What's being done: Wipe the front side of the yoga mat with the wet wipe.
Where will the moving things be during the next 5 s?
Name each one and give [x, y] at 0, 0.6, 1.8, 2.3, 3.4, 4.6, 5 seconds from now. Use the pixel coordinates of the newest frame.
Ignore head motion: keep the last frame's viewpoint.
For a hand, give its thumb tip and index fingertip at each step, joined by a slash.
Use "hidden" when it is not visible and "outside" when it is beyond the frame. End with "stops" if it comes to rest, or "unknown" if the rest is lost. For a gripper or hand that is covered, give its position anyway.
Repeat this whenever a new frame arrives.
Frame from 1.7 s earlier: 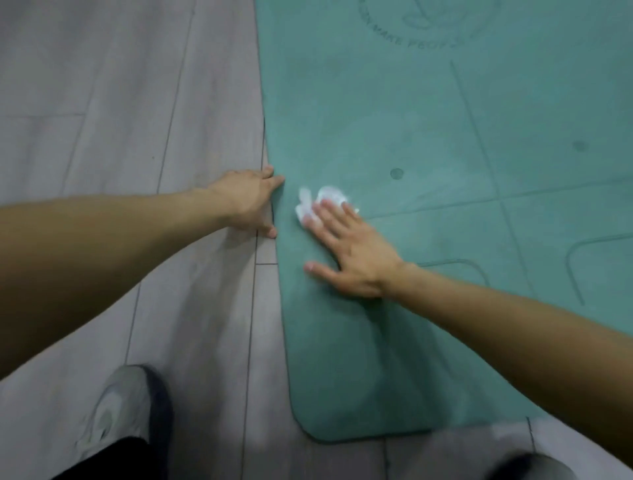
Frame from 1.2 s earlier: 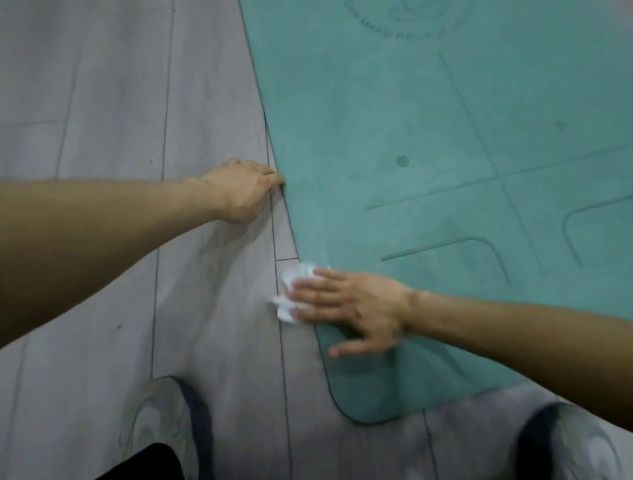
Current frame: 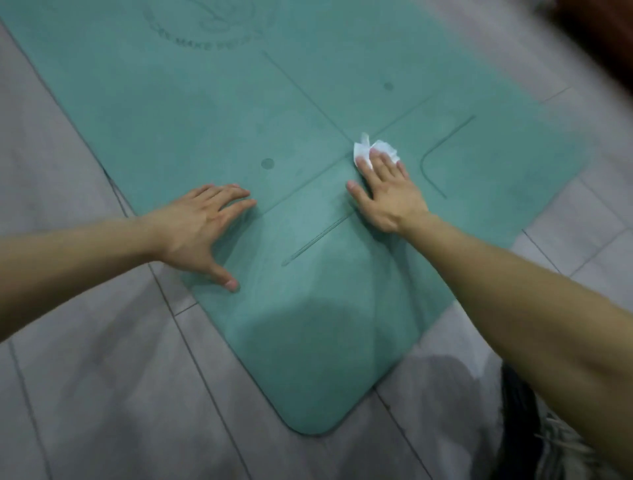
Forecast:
white wet wipe: [375, 153] [292, 200] [305, 246] [423, 210] [478, 231] [284, 411] [426, 196]
left hand: [245, 288]/[255, 199] [259, 209]/[264, 186] [268, 221]/[264, 190] [276, 222]/[268, 188] [281, 219]/[262, 190] [265, 356]/[313, 266] [254, 304]/[292, 256]
right hand: [346, 183]/[361, 152] [301, 242]/[285, 202] [286, 307]/[295, 254] [371, 239]/[398, 205] [435, 239]/[459, 219] outside/[258, 417] [416, 229]/[413, 197]

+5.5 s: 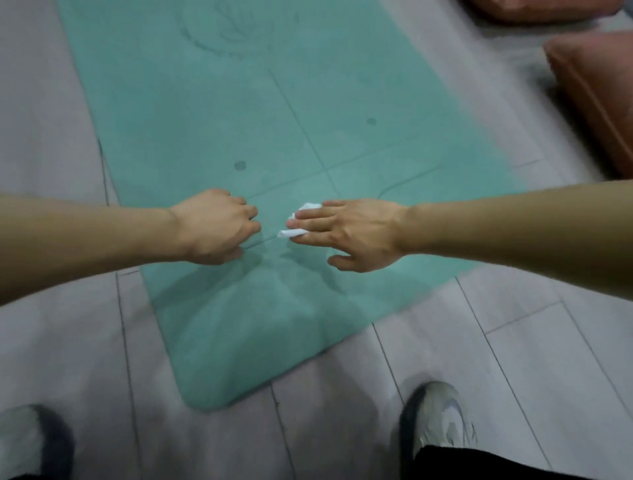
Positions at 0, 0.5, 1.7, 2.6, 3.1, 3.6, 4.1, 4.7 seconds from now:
white wet wipe: [302, 219] [321, 197] [346, 175] [298, 171] [298, 216] [291, 269] [291, 296] [406, 210]
left hand: [248, 252]/[246, 232] [307, 364]/[287, 341] [240, 241]/[223, 218] [269, 265]/[232, 196] [269, 265]/[233, 197] [270, 265]/[232, 200] [268, 267]/[231, 200] [262, 288]/[257, 257]
right hand: [330, 259]/[290, 228] [322, 223]/[315, 199] [314, 204]/[329, 172] [275, 204]/[279, 169] [283, 267]/[276, 222] [293, 322]/[273, 277] [301, 346]/[273, 305] [381, 234]/[392, 203]

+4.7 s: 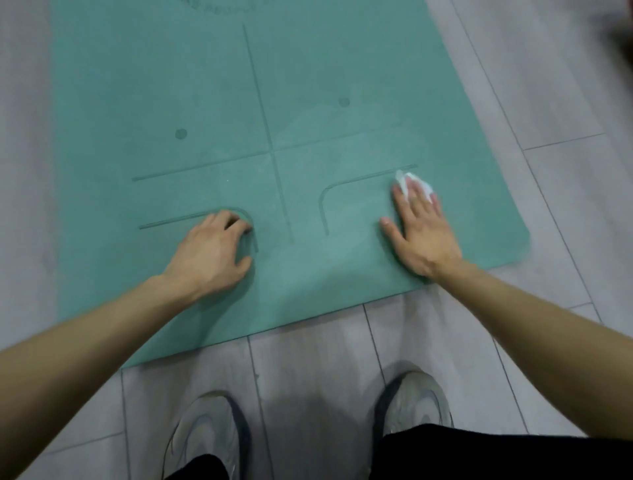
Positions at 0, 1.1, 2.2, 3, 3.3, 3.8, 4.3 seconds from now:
white wet wipe: [415, 187] [330, 267] [509, 231] [420, 249] [505, 203] [463, 189] [420, 227]
left hand: [251, 261]/[249, 228] [228, 266]/[237, 237] [265, 254]/[272, 227] [347, 233]/[367, 178] [346, 225]/[382, 161] [358, 220]/[409, 160] [356, 222]/[407, 160]
right hand: [384, 213]/[402, 179] [301, 319]/[312, 263] [456, 247]/[491, 220] [398, 288]/[407, 241] [452, 216]/[488, 188] [416, 219]/[447, 182] [384, 265]/[405, 220]

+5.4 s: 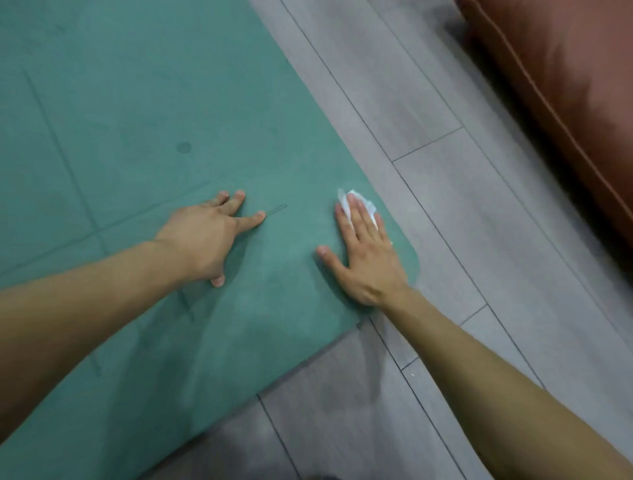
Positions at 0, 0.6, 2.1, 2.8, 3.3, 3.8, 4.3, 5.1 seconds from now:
white wet wipe: [358, 208] [299, 156] [168, 298] [405, 234] [448, 215] [54, 306] [255, 132] outside
left hand: [226, 286]/[271, 203] [231, 285]/[254, 204] [103, 273]/[66, 295] [174, 302]/[130, 318] [180, 296]/[168, 300] outside [27, 326]/[14, 326] unknown
right hand: [323, 244]/[344, 199] [258, 188]/[280, 150] [169, 357]/[146, 306] [354, 251]/[385, 217] [412, 235]/[426, 209] [72, 375]/[40, 332] [229, 161]/[247, 136] unknown

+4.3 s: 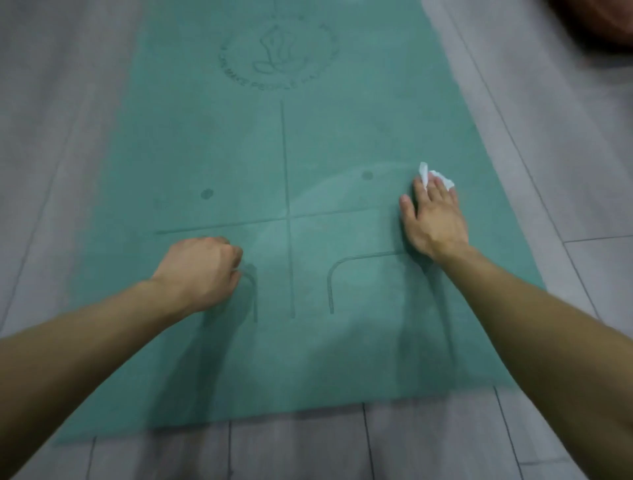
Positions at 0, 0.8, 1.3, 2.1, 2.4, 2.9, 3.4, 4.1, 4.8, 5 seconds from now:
white wet wipe: [434, 180] [356, 112] hidden hidden hidden outside [456, 165] [396, 262] [339, 267] [398, 336]
left hand: [241, 267]/[231, 263] outside/[23, 168] unknown
right hand: [405, 197]/[422, 181] [339, 161]/[347, 159] unknown

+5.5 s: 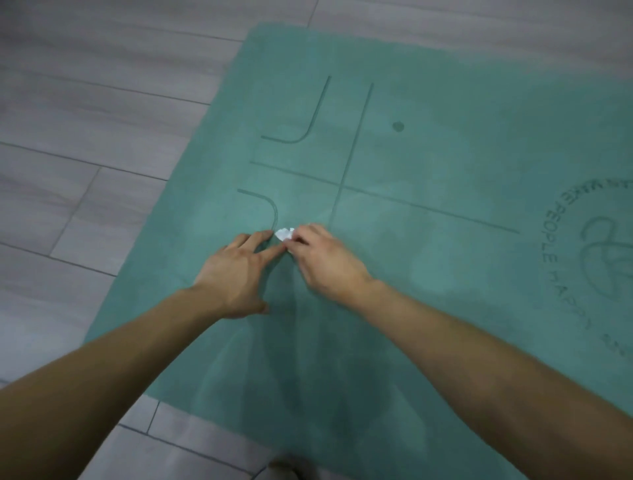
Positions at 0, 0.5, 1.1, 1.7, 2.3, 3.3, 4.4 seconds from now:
white wet wipe: [286, 236] [300, 227] [447, 181] [378, 233] [311, 305] [338, 307] [293, 391]
left hand: [278, 310]/[290, 232] [276, 306]/[291, 231] [273, 311]/[284, 244] [272, 367]/[280, 287] [275, 365]/[282, 283] [258, 425]/[271, 319] [256, 424]/[266, 332]
right hand: [305, 252]/[293, 242] [305, 233]/[299, 227] [457, 189]/[454, 187] [386, 250]/[380, 237] [325, 320]/[307, 297] [345, 325]/[336, 304] [318, 397]/[295, 393]

